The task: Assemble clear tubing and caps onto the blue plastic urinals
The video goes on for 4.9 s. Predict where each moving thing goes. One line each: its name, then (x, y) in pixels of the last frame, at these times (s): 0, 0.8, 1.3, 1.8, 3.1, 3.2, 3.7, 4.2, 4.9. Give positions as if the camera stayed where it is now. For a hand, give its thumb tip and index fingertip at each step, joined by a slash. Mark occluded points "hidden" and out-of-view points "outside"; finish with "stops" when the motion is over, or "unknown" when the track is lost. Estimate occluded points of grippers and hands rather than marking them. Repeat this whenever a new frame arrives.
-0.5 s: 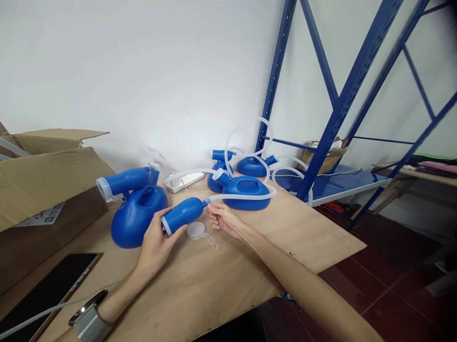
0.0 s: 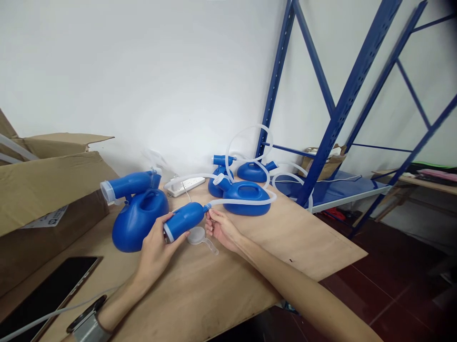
blue funnel cup with handle: (185, 219) (182, 219) (210, 210) (214, 207) (192, 226) (195, 228) (203, 240) (203, 247) (204, 244)
clear cap with strap: (196, 235) (196, 235) (196, 235) (184, 214) hidden hidden (185, 237) (189, 257) (190, 255)
long clear tube: (250, 201) (249, 200) (265, 209) (266, 201) (265, 217) stops
left hand: (185, 230)/(172, 215) (184, 227)/(170, 214) (196, 237)/(182, 203) (188, 210)/(188, 204) (177, 213)/(179, 207) (180, 217)/(184, 208) (194, 231)/(194, 224) (195, 229)/(189, 242) (199, 229)/(198, 236)
right hand: (208, 209)/(209, 218) (208, 207)/(203, 217) (221, 206)/(221, 196) (225, 198)/(222, 194) (220, 247)/(219, 264) (227, 239)/(220, 251) (197, 236)/(196, 219) (193, 236)/(197, 227) (199, 228)/(203, 228)

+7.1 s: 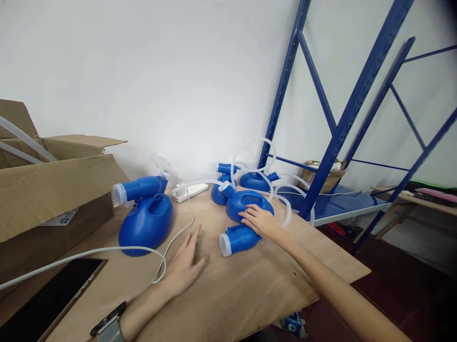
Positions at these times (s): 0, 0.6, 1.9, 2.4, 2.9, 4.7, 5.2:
blue funnel cup with handle: (241, 237) (251, 189) (248, 182) (262, 181) (276, 181) stops
clear cap with strap: (224, 245) (238, 177) hidden hidden hidden hidden hidden
blue urinal bottle: (249, 205) (249, 205) (241, 206) (260, 205) (279, 204) stops
long clear tube: (288, 210) hidden (272, 231) (282, 219) (291, 208) stops
blue urinal bottle: (146, 224) (146, 224) (146, 224) (146, 224) (149, 218) (160, 207) (193, 234)
blue funnel cup with handle: (141, 188) (141, 188) (141, 188) (141, 188) (142, 188) (136, 179) (184, 197)
coiled clear tube: (163, 163) (163, 163) (163, 163) (163, 163) (165, 164) (176, 133) (231, 173)
clear cap with strap: (119, 195) (119, 195) (119, 195) (119, 195) (118, 194) (104, 192) (159, 199)
left hand: (204, 254)/(200, 224) (205, 257)/(203, 227) (259, 235)/(259, 217) (222, 258)/(226, 241) (162, 226)/(151, 206) (174, 226)/(145, 199) (192, 256)/(183, 217)
right hand: (243, 220)/(238, 216) (251, 201)/(256, 177) (243, 182)/(251, 180) unknown

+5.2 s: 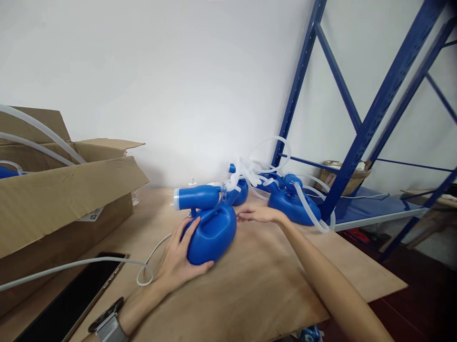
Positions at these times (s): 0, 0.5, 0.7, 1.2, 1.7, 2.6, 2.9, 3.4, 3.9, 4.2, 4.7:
blue urinal bottle: (211, 235) (217, 245) (218, 244) (218, 243) (233, 251) stops
blue funnel cup with handle: (199, 198) (203, 197) (205, 197) (201, 196) (215, 186) (211, 203) (215, 203) (209, 203) (204, 211) (205, 209) (204, 201)
coiled clear tube: (245, 174) (263, 198) (265, 200) (262, 202) (260, 196) (264, 200) (268, 199) (265, 199) (265, 196) (262, 195) (262, 194)
clear cap with strap: (176, 199) (190, 191) (194, 190) (189, 190) (209, 171) (195, 193) (186, 199) (183, 222) stops
translucent white rim ring: hidden hidden hidden hidden hidden hidden (198, 198) (190, 200) (184, 213) (184, 210) (195, 232)
left hand: (207, 256)/(199, 217) (210, 270)/(210, 227) (211, 271)/(210, 227) (213, 271)/(203, 222) (178, 225)/(176, 221) (182, 209)/(184, 213) (171, 211)/(175, 210) (180, 213)/(180, 197) (196, 220)/(181, 226) (188, 210)/(177, 218) (196, 217)/(176, 191)

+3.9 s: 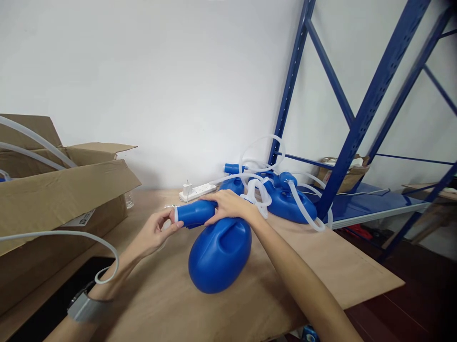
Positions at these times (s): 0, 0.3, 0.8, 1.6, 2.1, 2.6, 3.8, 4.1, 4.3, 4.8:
blue urinal bottle: (220, 254) (220, 254) (220, 254) (236, 262) stops
blue funnel cup with handle: (195, 213) (197, 210) (196, 202) (184, 216) (186, 217) (185, 217) (185, 217) (186, 217) (185, 216) (181, 211)
coiled clear tube: (258, 196) (255, 195) (256, 194) (243, 188) (243, 187) (249, 187) (251, 187) stops
translucent white rim ring: (174, 215) (173, 212) (186, 232) stops
left hand: (184, 221)/(170, 228) (177, 212)/(167, 221) (187, 218)/(167, 193) (178, 211)/(174, 210) (175, 207)/(175, 212) (174, 206)/(174, 211) (171, 210)/(172, 210) (169, 207)/(171, 218) (168, 203)/(169, 217) (165, 212)/(165, 201)
right hand: (204, 226)/(197, 200) (204, 222)/(200, 198) (205, 216)/(198, 189) (207, 201)/(202, 202) (212, 200)/(208, 206) (212, 202)/(208, 207) (201, 214)/(214, 214) (201, 213)/(213, 212) (201, 213)/(210, 210) (200, 212)/(208, 214)

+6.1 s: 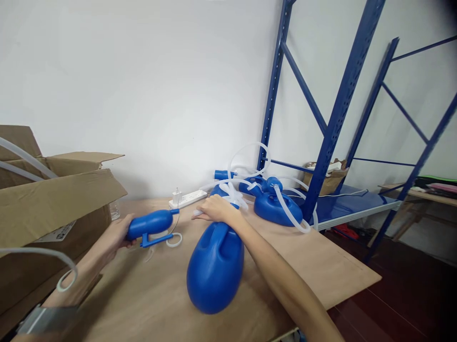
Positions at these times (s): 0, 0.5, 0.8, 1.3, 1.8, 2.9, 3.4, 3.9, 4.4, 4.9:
blue urinal bottle: (215, 267) (220, 267) (201, 261) (187, 268) (189, 265) (186, 270) (183, 270) (184, 269) (185, 269) (191, 270)
blue funnel cup with handle: (151, 224) (187, 222) (196, 222) hidden hidden hidden hidden hidden hidden (197, 223)
coiled clear tube: (230, 195) (236, 205) (245, 192) (256, 222) stops
left hand: (141, 211)/(142, 225) (184, 227)/(179, 217) (185, 222)/(189, 222) (221, 219)/(212, 222) (226, 221)/(220, 219) (220, 245)/(221, 214) (217, 246)/(220, 215) (217, 246)/(221, 215) (218, 247)/(222, 218) (217, 247)/(223, 209)
right hand: (191, 220)/(203, 214) (222, 205)/(217, 194) (222, 215)/(222, 206) (214, 210)/(215, 215) (222, 198)/(221, 212) (230, 209)/(224, 203) (226, 213)/(229, 222) (222, 208)/(229, 224) (220, 208)/(229, 224) (230, 222)/(230, 225)

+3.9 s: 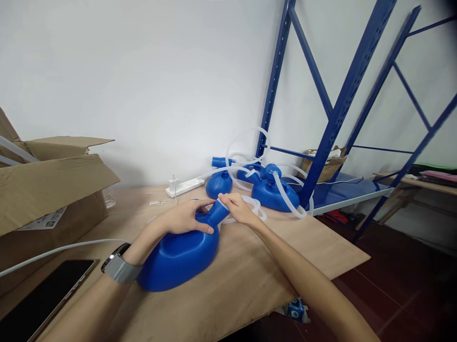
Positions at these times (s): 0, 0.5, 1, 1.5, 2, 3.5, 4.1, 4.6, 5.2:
blue urinal bottle: (179, 254) (179, 253) (181, 256) (187, 250) (186, 249) (187, 249) (187, 254) (186, 245) (188, 244)
left hand: (214, 231)/(218, 200) (215, 232)/(219, 203) (214, 232)/(221, 195) (233, 221)/(228, 207) (230, 223)/(227, 208) (232, 227)/(227, 210) (231, 232)/(239, 205) (241, 244)/(243, 214) (239, 246)/(235, 229)
right hand: (219, 194)/(226, 209) (217, 194)/(226, 210) (227, 207)/(227, 210) (226, 204)/(234, 213) (236, 215)/(235, 215) (237, 221)/(236, 220) (244, 233)/(233, 226) (246, 242)/(247, 234) (234, 234)/(236, 232)

